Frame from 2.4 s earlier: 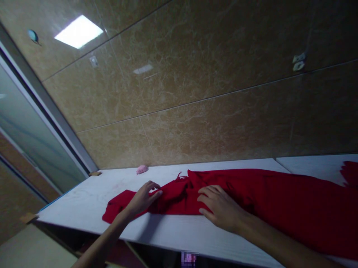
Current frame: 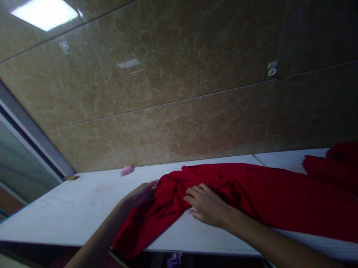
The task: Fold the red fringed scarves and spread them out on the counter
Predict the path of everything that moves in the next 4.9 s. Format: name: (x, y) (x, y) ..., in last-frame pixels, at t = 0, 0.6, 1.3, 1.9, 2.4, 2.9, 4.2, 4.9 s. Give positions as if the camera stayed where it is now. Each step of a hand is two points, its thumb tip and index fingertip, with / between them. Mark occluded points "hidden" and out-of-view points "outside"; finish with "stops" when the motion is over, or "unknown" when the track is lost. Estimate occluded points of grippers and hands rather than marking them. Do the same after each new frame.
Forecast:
long red fringed scarf: (235, 194) (235, 192) (239, 185) (235, 194) (232, 192) (232, 192) (235, 192) (231, 191)
left hand: (159, 181)/(156, 190) (155, 175)/(151, 179) (170, 171)/(165, 179) (152, 205)/(146, 212) (153, 214)/(150, 218) (150, 179)/(148, 183) (155, 196)/(154, 193) (161, 204)/(166, 200)

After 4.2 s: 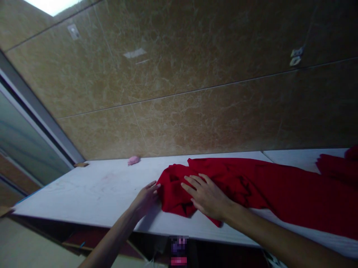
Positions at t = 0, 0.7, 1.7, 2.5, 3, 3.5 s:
long red fringed scarf: (243, 186) (240, 185) (252, 184) (246, 187) (237, 187) (247, 183)
left hand: (162, 185)/(161, 182) (169, 193)/(173, 190) (161, 164)/(166, 173) (159, 183)/(159, 182) (152, 156)/(153, 153) (166, 174)/(163, 170)
right hand: (191, 200)/(180, 185) (181, 210)/(169, 190) (224, 180)/(217, 180) (194, 191)/(192, 194) (228, 165)/(226, 166) (224, 181)/(212, 174)

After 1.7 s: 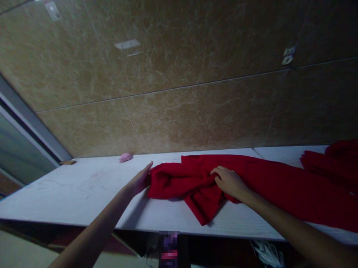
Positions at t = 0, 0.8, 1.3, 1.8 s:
long red fringed scarf: (243, 179) (238, 182) (229, 183) (239, 178)
left hand: (155, 161)/(160, 170) (152, 179)/(152, 178) (145, 153)/(146, 149) (160, 170)/(157, 166)
right hand: (217, 175)/(210, 175) (187, 187)/(185, 190) (221, 161)/(219, 162) (217, 177)/(205, 170)

